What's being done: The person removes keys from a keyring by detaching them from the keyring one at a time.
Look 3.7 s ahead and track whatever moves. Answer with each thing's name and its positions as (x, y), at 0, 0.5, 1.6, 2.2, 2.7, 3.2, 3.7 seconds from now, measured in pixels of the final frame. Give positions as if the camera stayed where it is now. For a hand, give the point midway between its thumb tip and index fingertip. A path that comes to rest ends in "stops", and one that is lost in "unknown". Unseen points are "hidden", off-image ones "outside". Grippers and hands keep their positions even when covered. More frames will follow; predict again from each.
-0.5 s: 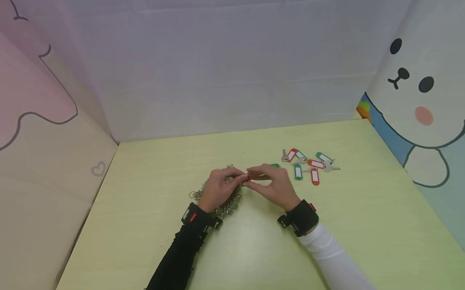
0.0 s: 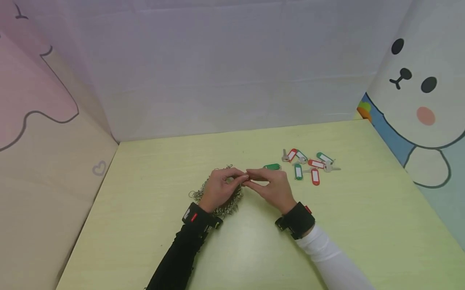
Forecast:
key with red tag: (251, 177) (252, 177) (252, 179) (254, 184) (254, 181) (259, 181) (272, 163)
right hand: (245, 179) (245, 178) (245, 180) (247, 179) (249, 179) (256, 175) (274, 159)

